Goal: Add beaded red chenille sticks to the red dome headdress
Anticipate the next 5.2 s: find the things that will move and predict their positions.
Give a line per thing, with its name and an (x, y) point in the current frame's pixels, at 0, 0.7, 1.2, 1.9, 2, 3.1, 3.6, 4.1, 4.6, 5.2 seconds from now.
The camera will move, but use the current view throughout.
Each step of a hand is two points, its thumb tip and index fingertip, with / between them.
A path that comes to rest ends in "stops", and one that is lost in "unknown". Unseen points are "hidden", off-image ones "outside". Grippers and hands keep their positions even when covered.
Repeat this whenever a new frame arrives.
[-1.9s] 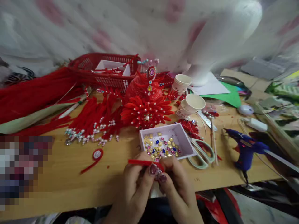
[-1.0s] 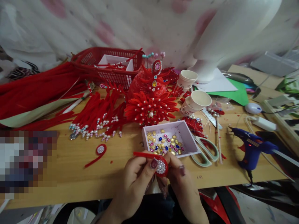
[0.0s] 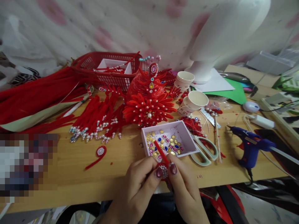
red chenille coil with pearl ornament: (163, 170) (164, 167) (163, 166) (139, 172) (121, 160) (117, 153) (117, 153) (116, 155) (115, 159) (132, 170)
left hand: (163, 166)/(164, 184) (161, 160)/(159, 181) (159, 159)/(158, 178) (136, 159)/(137, 173) (120, 151)/(122, 164) (132, 179)/(140, 175) (93, 170)/(101, 179) (112, 156)/(117, 146) (119, 158)/(121, 152) (137, 168)/(137, 165)
right hand: (170, 168)/(158, 176) (175, 157)/(158, 165) (162, 168)/(153, 171) (137, 177)/(145, 189) (138, 171)/(141, 182) (140, 171)/(150, 213) (132, 179)/(135, 193) (139, 180)/(142, 197) (137, 208)/(148, 196) (149, 175)/(144, 173)

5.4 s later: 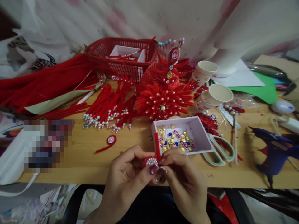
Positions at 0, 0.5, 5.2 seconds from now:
red chenille coil with pearl ornament: (152, 162) (157, 165) (120, 141)
left hand: (156, 166)/(156, 160) (159, 162)/(158, 162) (181, 167)/(190, 162)
right hand: (163, 165)/(161, 167) (168, 167)/(166, 173) (195, 154)/(183, 186)

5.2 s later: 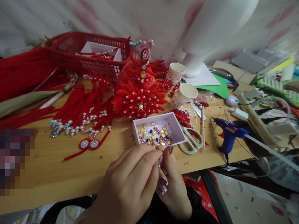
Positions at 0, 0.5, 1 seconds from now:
left hand: (156, 159)/(163, 154) (154, 159)/(163, 160) (128, 143)/(135, 145)
right hand: (166, 146)/(160, 176) (164, 147)/(158, 168) (171, 144)/(154, 148)

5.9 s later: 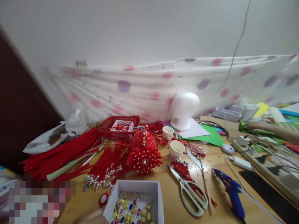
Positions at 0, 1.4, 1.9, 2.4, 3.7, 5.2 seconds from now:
red chenille coil with pearl ornament: hidden hidden (110, 198) (110, 198) (172, 187) (173, 190)
red dome headdress: (143, 151) (143, 151) (143, 151) (143, 151) (143, 151) (144, 161)

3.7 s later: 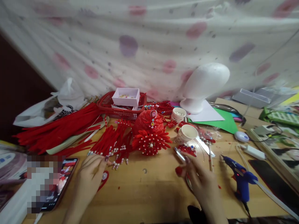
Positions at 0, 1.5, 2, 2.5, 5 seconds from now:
pale green scissors: (184, 164) (184, 164) (184, 164) (191, 174) hidden
red dome headdress: (150, 132) (151, 144) stops
left hand: (105, 160)/(108, 166) (138, 154)/(140, 146) (123, 163)/(115, 155) (150, 194)/(155, 194) unknown
right hand: (185, 162)/(178, 154) (182, 166)/(179, 172) (249, 170)/(236, 174) (205, 173)/(200, 171) unknown

